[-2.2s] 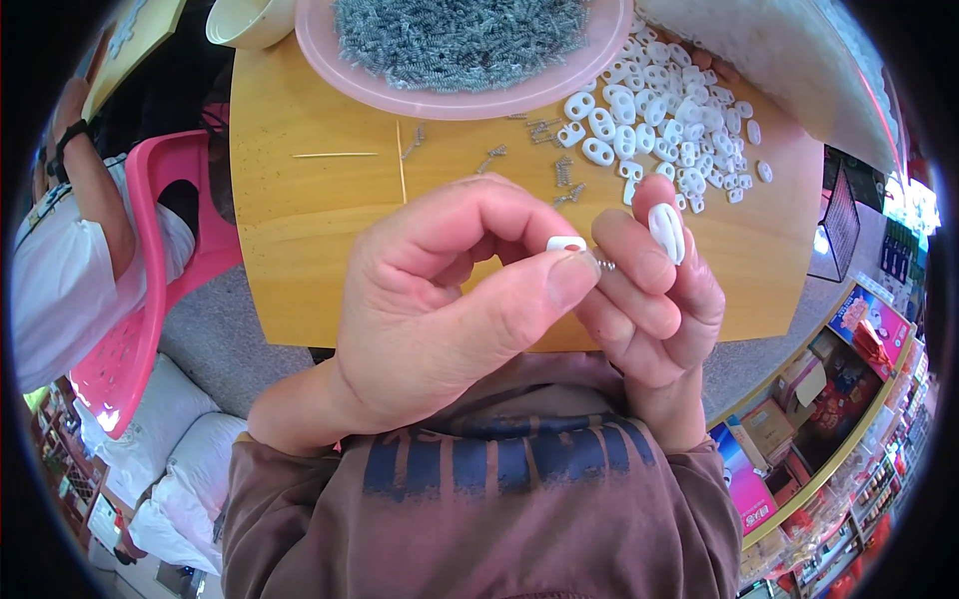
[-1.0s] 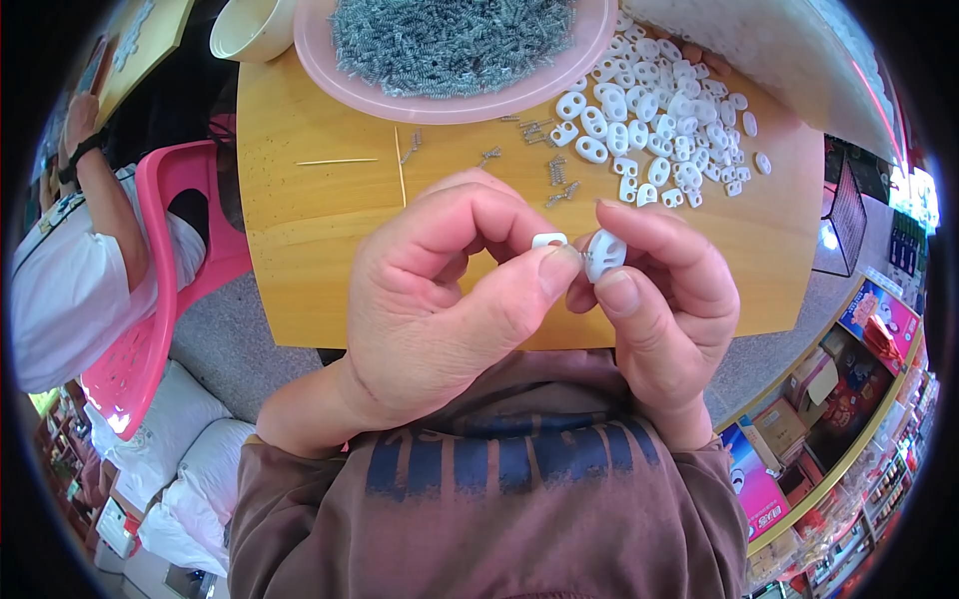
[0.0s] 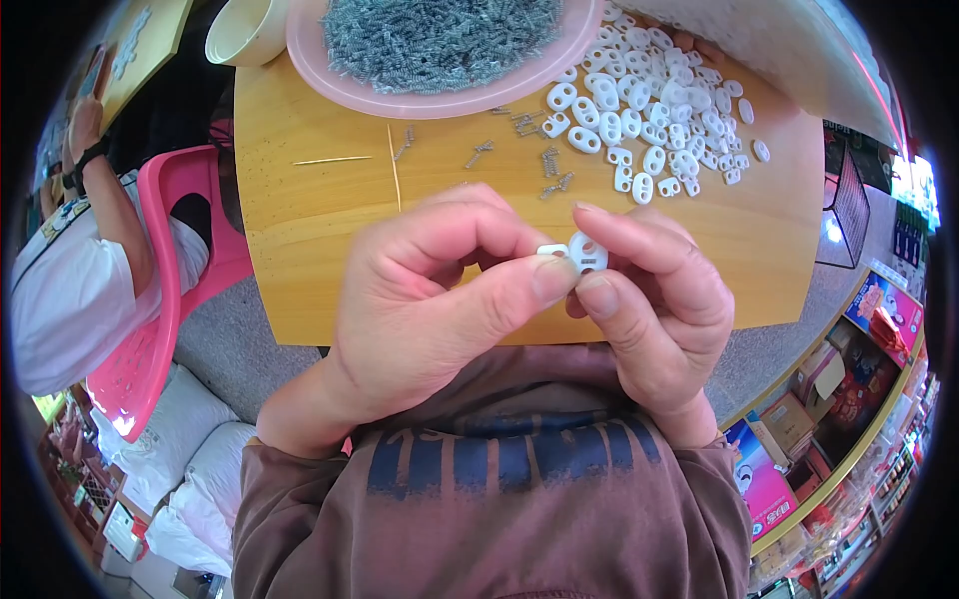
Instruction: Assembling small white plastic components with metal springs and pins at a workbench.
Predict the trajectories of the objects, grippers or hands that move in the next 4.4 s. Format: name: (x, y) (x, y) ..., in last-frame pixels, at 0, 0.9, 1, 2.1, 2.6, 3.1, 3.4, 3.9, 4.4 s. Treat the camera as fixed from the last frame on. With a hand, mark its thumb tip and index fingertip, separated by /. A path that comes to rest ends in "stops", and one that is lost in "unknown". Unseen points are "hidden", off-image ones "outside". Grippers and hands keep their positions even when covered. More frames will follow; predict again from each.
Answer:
white plastic two-hole cord lock plunger: (553, 255) (560, 251) (560, 251) (558, 250) (561, 258) (566, 259) (569, 266) (572, 271) (583, 278)
left hand: (549, 277)/(549, 268) (561, 276)/(562, 270) (560, 276)/(564, 266) (546, 271)/(554, 277) (544, 268)/(545, 278) (543, 269)/(546, 264) (555, 280)/(549, 271) (555, 294)/(547, 265) (564, 290)/(551, 237)
right hand: (576, 291)/(584, 212) (584, 290)/(594, 212) (586, 289)/(595, 212) (583, 282)/(588, 208) (595, 281)/(592, 206) (617, 271)/(610, 197) (615, 290)/(606, 203) (575, 312)/(582, 211) (591, 316)/(590, 215)

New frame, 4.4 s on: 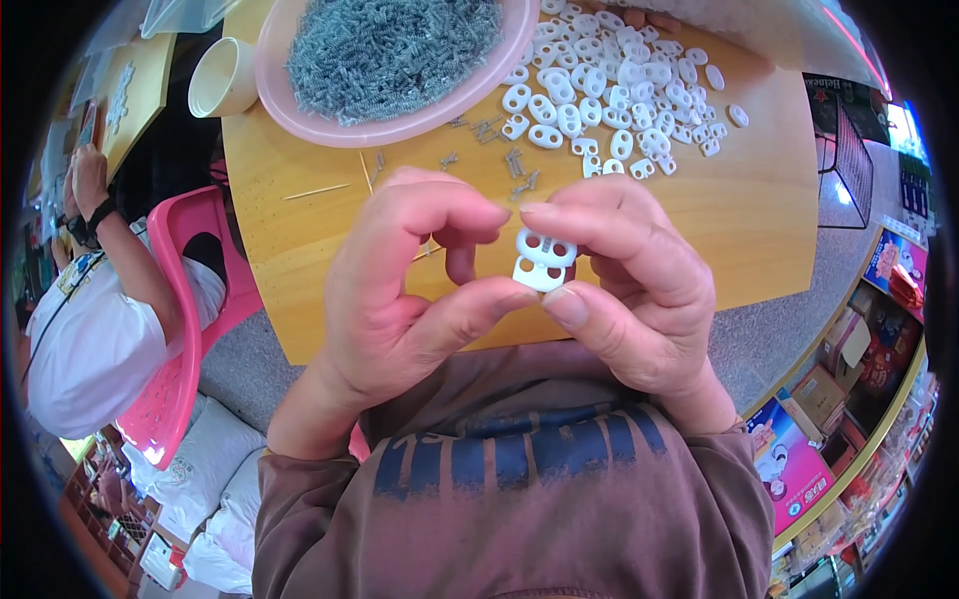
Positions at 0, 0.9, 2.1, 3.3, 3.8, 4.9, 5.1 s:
white plastic two-hole cord lock plunger: (539, 273) (548, 288) (557, 310) (567, 347) (581, 305) hidden hidden
white oval cord lock housing: (547, 247) (552, 264) (563, 288) hidden (580, 285) hidden hidden
left hand: (525, 287)/(504, 238) (526, 308)/(513, 248) (533, 322)/(523, 273) (557, 347)/(568, 286) (562, 316)/(574, 240) unknown
right hand: (551, 310)/(535, 211) (561, 321)/(535, 231) (571, 339)/(537, 253) (589, 358)/(562, 318) (601, 326)/(570, 233) (546, 209)/(542, 174) (536, 231)/(531, 202)

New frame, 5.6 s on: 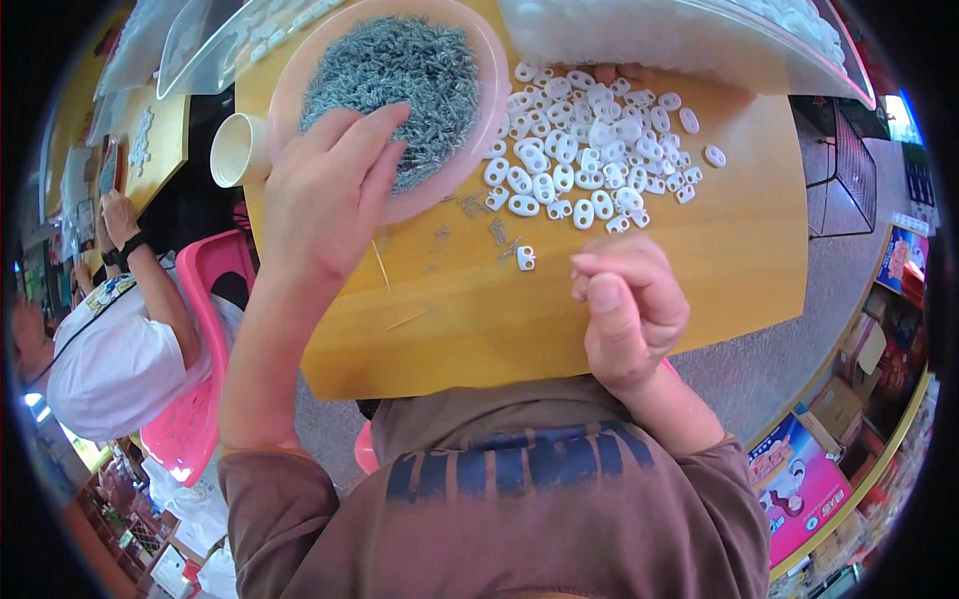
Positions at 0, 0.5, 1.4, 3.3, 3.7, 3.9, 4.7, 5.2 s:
white plastic two-hole cord lock plunger: (526, 258) (526, 258) (526, 258) (548, 243) (542, 258) (546, 272) (502, 312) (442, 301)
left hand: (400, 156)/(404, 128) (499, 278)/(502, 263) (476, 278)/(477, 255) (461, 265)/(470, 238) (502, 286)/(515, 260) (521, 297)/(533, 269) (488, 313)/(509, 322) (428, 311)/(446, 301)
right hand: (597, 283)/(582, 265) (615, 262)/(593, 248) (547, 261)/(545, 244) (553, 280)/(542, 248) (567, 281)/(563, 251) (565, 285)/(565, 262) (517, 338)/(518, 320) (515, 268)/(508, 244)

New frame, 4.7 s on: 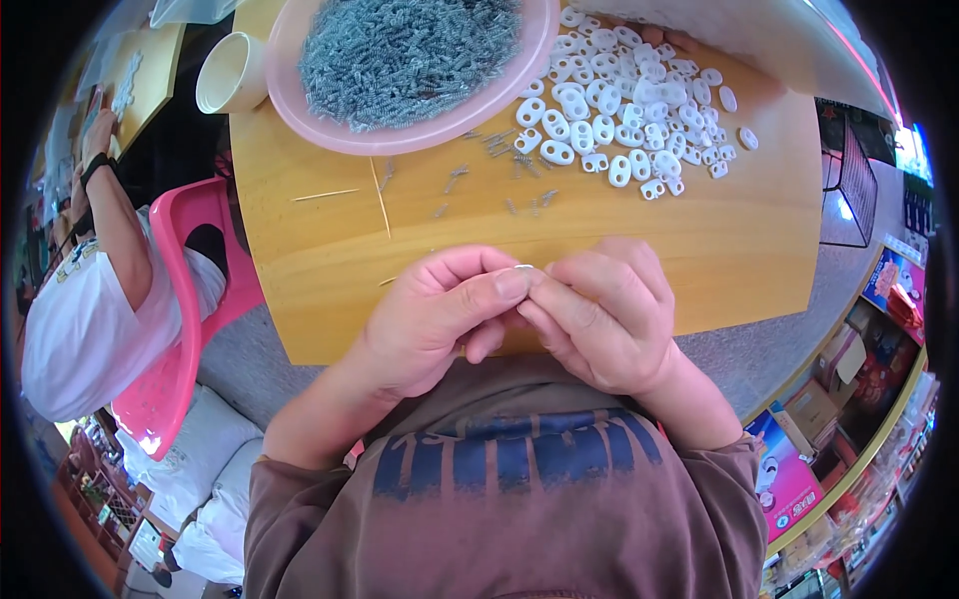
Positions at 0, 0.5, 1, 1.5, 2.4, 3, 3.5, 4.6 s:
white plastic two-hole cord lock plunger: (524, 270) (456, 252) (449, 264) (420, 212) (418, 226) (425, 241) (462, 265) (456, 265)
small metal coil spring: hidden hidden hidden hidden hidden (485, 236) (494, 263) (479, 270)
left hand: (508, 271)/(529, 282) (438, 263)/(459, 252) (426, 271)/(458, 258) (390, 222)/(422, 208) (391, 233)/(422, 221) (399, 252)/(427, 238) (434, 275)/(454, 272) (442, 284)/(441, 272)
right hand: (539, 302)/(546, 280) (536, 223)/(535, 194) (539, 212)/(535, 211) (534, 206)/(524, 197) (518, 215)/(520, 210) (502, 238)/(509, 228) (506, 266)/(512, 252) (498, 281)/(493, 259)

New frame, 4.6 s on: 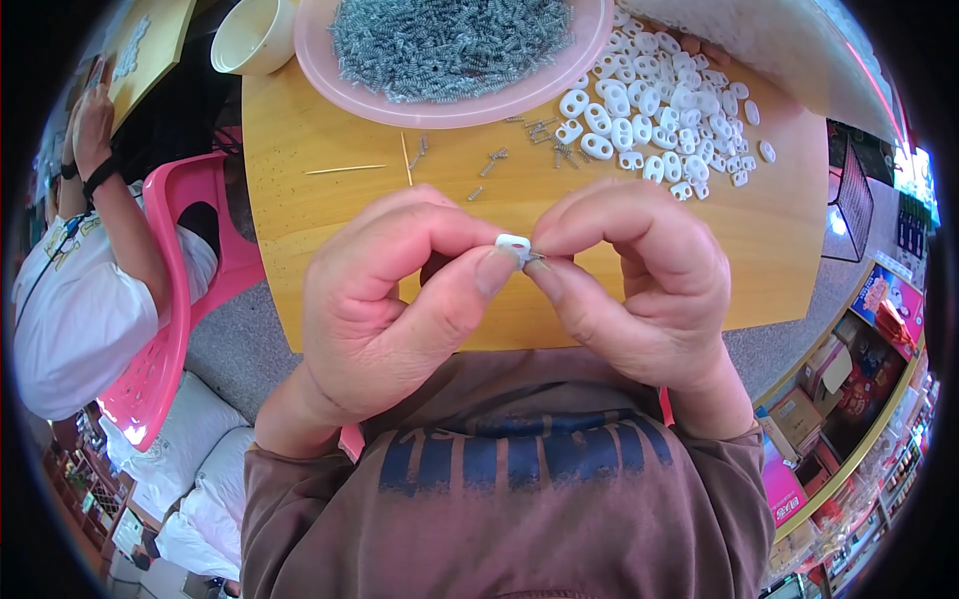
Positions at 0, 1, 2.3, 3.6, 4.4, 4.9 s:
white plastic two-hole cord lock plunger: (512, 249) (512, 252) (515, 252) (515, 258) (523, 259) (497, 233)
small metal coil spring: (533, 256) (526, 259) (529, 258) (537, 260) (528, 245) (523, 235)
left hand: (497, 268)/(494, 255) (499, 264)/(495, 268) (507, 265)/(488, 271) (503, 264)/(494, 280) (507, 269)/(508, 283) (478, 230)/(492, 253)
right hand: (548, 269)/(555, 245) (549, 270)/(551, 245) (546, 261)/(545, 260) (568, 248)/(558, 279) (543, 265)/(549, 262) (630, 216)/(632, 208)

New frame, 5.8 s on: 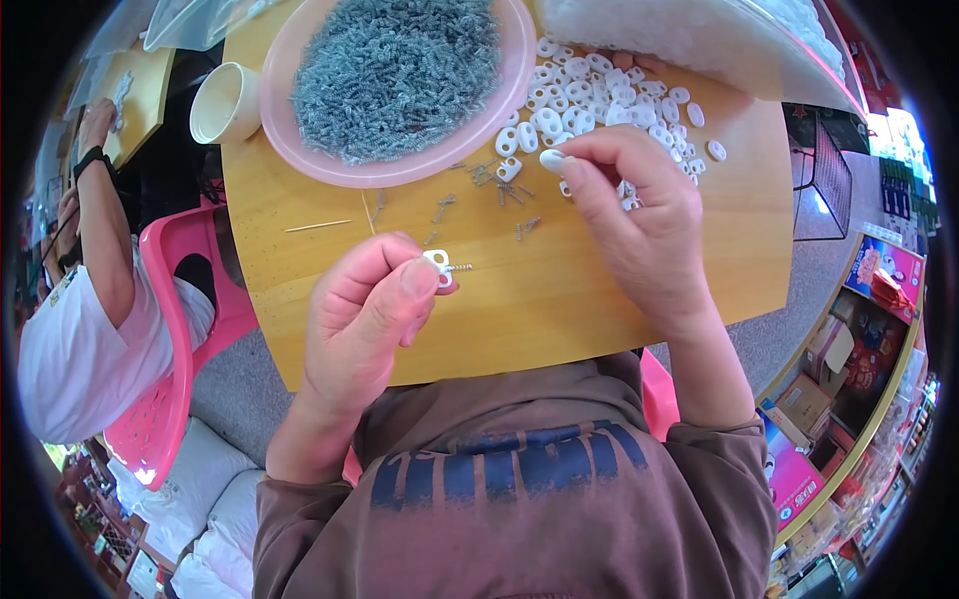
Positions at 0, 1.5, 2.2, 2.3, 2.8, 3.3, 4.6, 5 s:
white plastic two-hole cord lock plunger: (437, 268) (467, 276) (480, 293) (478, 295) (481, 296) (490, 298) (484, 293) (490, 289)
small metal coil spring: (462, 268) (494, 276) (505, 294) (503, 297) (501, 297) (501, 303) hidden hidden
white oval cord lock housing: (554, 160) (532, 285) (532, 289) (530, 292) (521, 303) (515, 303) hidden (513, 282)
left hand: (417, 265)/(437, 283) (450, 277)/(466, 291) (464, 294)/(469, 311) (463, 296)/(468, 314) (471, 299)/(472, 313) (483, 306)/(474, 317) (476, 301)/(472, 317) (482, 302)/(479, 311)
right hand: (572, 174)/(570, 158) (559, 278)/(540, 256) (562, 267)/(528, 258) (556, 267)/(522, 259) (544, 281)/(506, 265) (535, 289)/(535, 270) unknown

